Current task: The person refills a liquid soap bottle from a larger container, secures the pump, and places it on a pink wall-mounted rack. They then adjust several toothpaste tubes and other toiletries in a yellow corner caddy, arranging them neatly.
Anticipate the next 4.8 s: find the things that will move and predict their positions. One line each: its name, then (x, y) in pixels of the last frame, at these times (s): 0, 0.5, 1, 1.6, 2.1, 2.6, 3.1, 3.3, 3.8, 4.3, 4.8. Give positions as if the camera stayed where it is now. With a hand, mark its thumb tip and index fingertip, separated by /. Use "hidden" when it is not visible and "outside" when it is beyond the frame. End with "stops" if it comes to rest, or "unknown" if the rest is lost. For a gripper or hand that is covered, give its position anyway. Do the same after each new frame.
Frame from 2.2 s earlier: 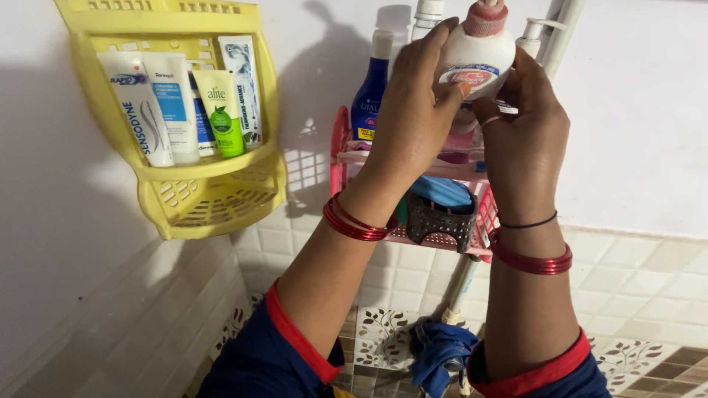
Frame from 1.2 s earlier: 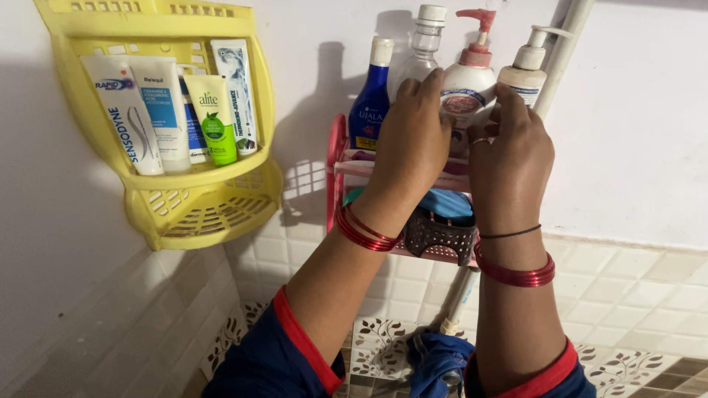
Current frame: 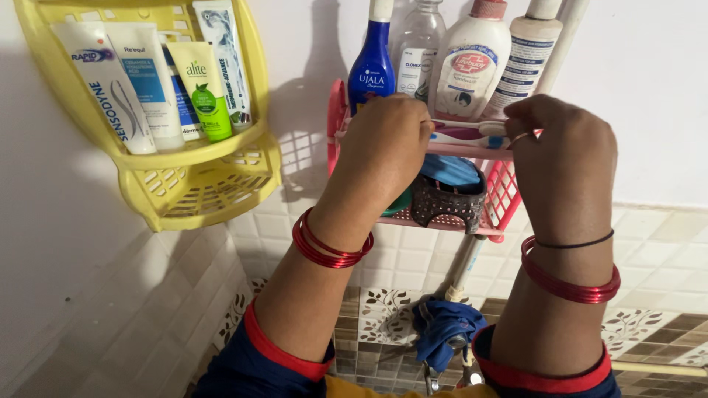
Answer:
dark perforated soap basket: (448, 203) (448, 203) (448, 203) (448, 203) (448, 203) (448, 203) (448, 203) (448, 203) (455, 216) (458, 212) (468, 211)
left hand: (429, 120)/(423, 132) (411, 129)/(409, 135) (282, 148)/(279, 143) (367, 210)/(372, 212) (366, 207)/(372, 215) (368, 210)/(375, 216) (419, 195)/(412, 176) (436, 185)/(427, 154) (434, 175)/(425, 144) (448, 179)/(431, 150) (457, 182)/(429, 145)
right hand: (512, 124)/(510, 114) (481, 114)/(483, 104) (338, 131)/(334, 120) (429, 196)/(424, 188) (464, 206)/(462, 196) (453, 208)/(457, 196) (478, 196)/(485, 188) (477, 198)/(485, 188) (479, 218)/(490, 195) (471, 221)/(482, 198) (460, 215)/(476, 196)

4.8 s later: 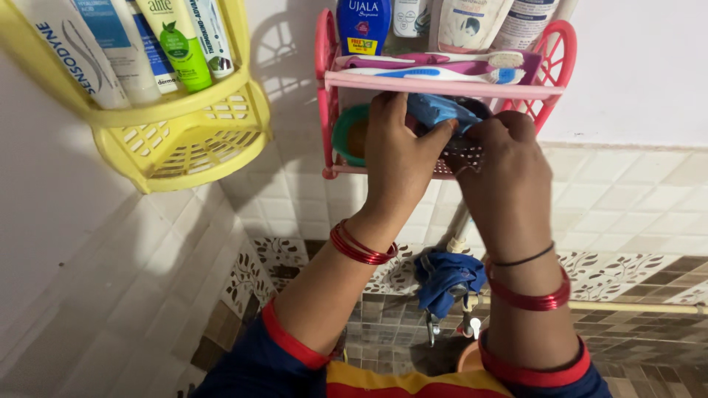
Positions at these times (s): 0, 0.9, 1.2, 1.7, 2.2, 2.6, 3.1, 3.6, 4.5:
dark perforated soap basket: (460, 147) (476, 150) (482, 151) (472, 146) (480, 150) (463, 159) stops
blue soap bar: (440, 111) (459, 117) (469, 119) (467, 118) (475, 121) (490, 121) stops
green round soap dish: (354, 135) (354, 135) (354, 135) (354, 135) (354, 135) (373, 133) (389, 136) (393, 137) (395, 139)
left hand: (452, 121)/(419, 78) (477, 136)/(439, 89) (470, 139)/(452, 107) (450, 151)/(434, 116) (453, 159)/(445, 131) (363, 155)/(368, 151) (371, 160)/(382, 158) (374, 162)/(384, 163) (458, 209)/(475, 176)
right hand: (454, 157)/(472, 135) (478, 152)/(496, 135) (475, 149)/(503, 135) (483, 157)/(513, 129) (486, 159)/(506, 136) (448, 164)/(456, 150) (407, 164)/(412, 158) (451, 166)/(453, 163) (503, 199)/(506, 184)

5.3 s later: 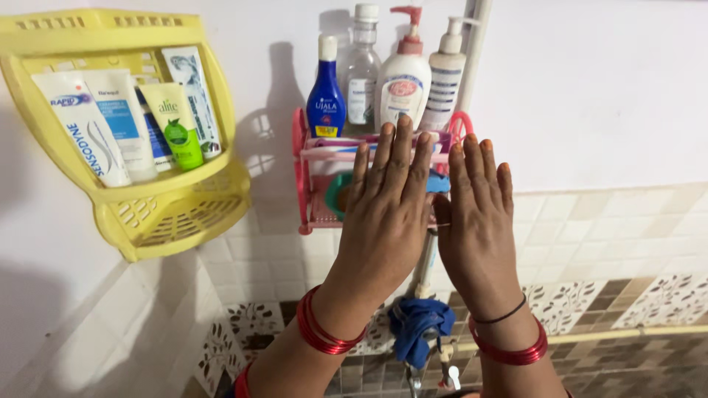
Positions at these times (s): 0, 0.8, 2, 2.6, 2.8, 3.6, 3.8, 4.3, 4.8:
left hand: (431, 192)/(424, 134) (418, 169)/(422, 122) (404, 168)/(397, 121) (386, 177)/(386, 131) (377, 169)/(380, 124) (358, 145)/(349, 92) (335, 149)/(324, 96) (273, 167)/(263, 113) (308, 155)/(295, 106)
right hand: (442, 197)/(459, 146) (432, 174)/(448, 123) (414, 167)/(433, 119) (402, 175)/(417, 130) (395, 168)/(412, 122) (369, 145)/(384, 91) (347, 150)/(358, 97) (296, 163)/(294, 114) (349, 139)/(353, 105)

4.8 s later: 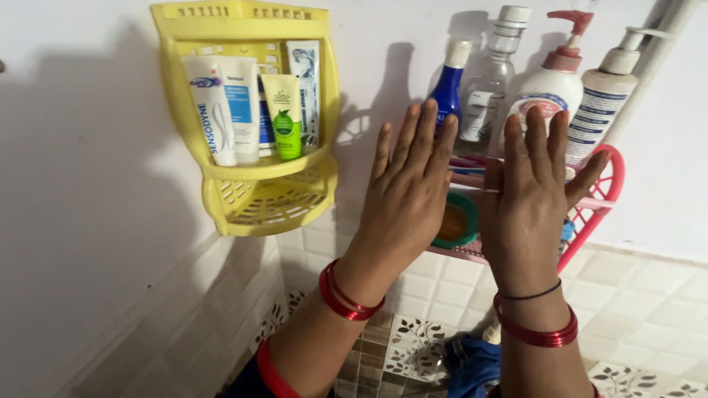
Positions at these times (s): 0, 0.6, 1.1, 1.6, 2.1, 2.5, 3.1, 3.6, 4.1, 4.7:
left hand: (446, 168)/(447, 116) (478, 91)/(442, 39) (460, 79)/(453, 94) (477, 95)/(441, 45) (468, 113)/(433, 66) (470, 114)/(431, 62) (467, 111)/(431, 68) (469, 113)/(442, 85) (468, 116)/(438, 72) (470, 116)/(438, 73)
right hand: (497, 159)/(514, 121) (558, 58)/(569, 33) (469, 40)/(479, 15) (601, 90)/(660, 32) (566, 113)/(609, 46) (530, 99)/(588, 50) (525, 97)/(578, 75) (511, 65)/(527, 48) (495, 46)/(531, 29) (489, 52)/(532, 20)

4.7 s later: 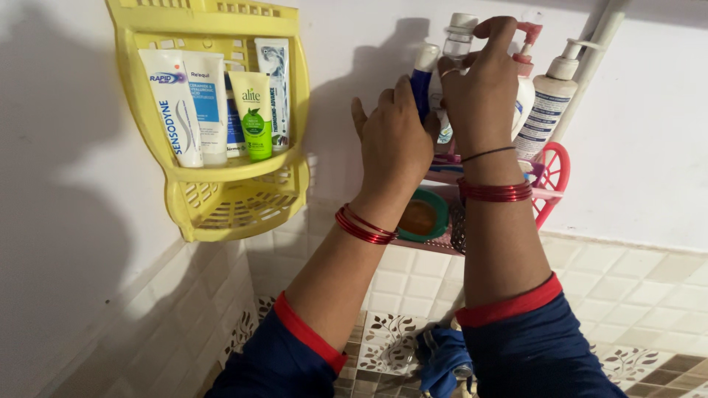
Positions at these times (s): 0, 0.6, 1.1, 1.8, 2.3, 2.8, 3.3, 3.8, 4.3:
white Lifebuoy pump bottle: (523, 97) (523, 97) (536, 79) (495, 119) stops
left hand: (434, 117)/(404, 78) (421, 115)/(401, 76) (422, 117)/(398, 74) (427, 121)/(398, 71) (426, 120)/(397, 71) (423, 121)/(393, 72) (418, 135)/(414, 115) (443, 170)/(444, 168) (422, 173)/(422, 173)
right hand: (447, 60)/(484, 33) (461, 67)/(487, 18) (466, 75)/(508, 23) (532, 127)/(559, 108) (513, 148)/(512, 146) (554, 147)/(558, 144) (546, 166)/(548, 168) (530, 169)/(531, 169) (456, 222)/(452, 211)

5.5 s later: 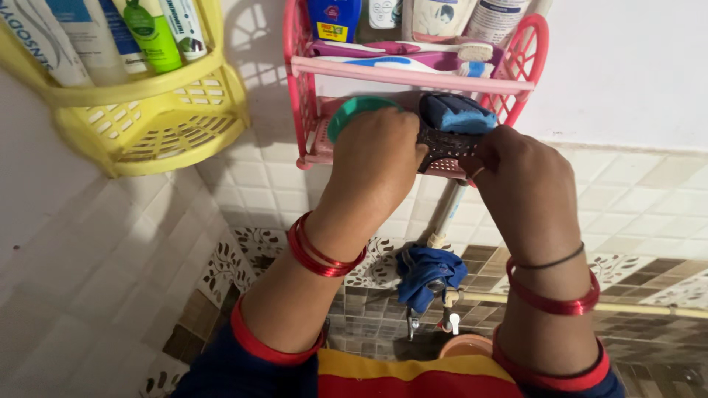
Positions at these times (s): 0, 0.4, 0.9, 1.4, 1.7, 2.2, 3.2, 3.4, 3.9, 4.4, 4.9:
dark perforated soap basket: (450, 147) (396, 133) stops
blue soap bar: (459, 114) (448, 105) stops
white and teal patterned toothpaste tube: (185, 29) (185, 29) (185, 29) (185, 29) (185, 29) (185, 29) (185, 29) (185, 29) (185, 29) outside outside
green alite tube: (146, 30) (146, 30) (146, 30) (146, 30) (146, 30) (146, 30) (146, 30) (146, 30) (146, 30) outside outside
left hand: (424, 149)/(409, 143) (375, 143)/(358, 138) (199, 115)/(183, 116) (184, 121)/(136, 68) (187, 120)/(139, 68) (165, 106)/(120, 67) (158, 109)/(113, 78) (170, 110)/(118, 69) (199, 106)/(155, 53) (156, 40)/(134, 23) (158, 40)/(93, 6)
right hand: (465, 162)/(482, 160) (392, 162)/(405, 150) (234, 123)/(241, 107) (196, 65)/(188, 40) (204, 69)/(190, 44) (171, 52)/(191, 39) (175, 54)/(190, 43) (176, 51)/(188, 39) (203, 38)/(203, 17) (191, 33)/(200, 20) (191, 32)/(211, 35)

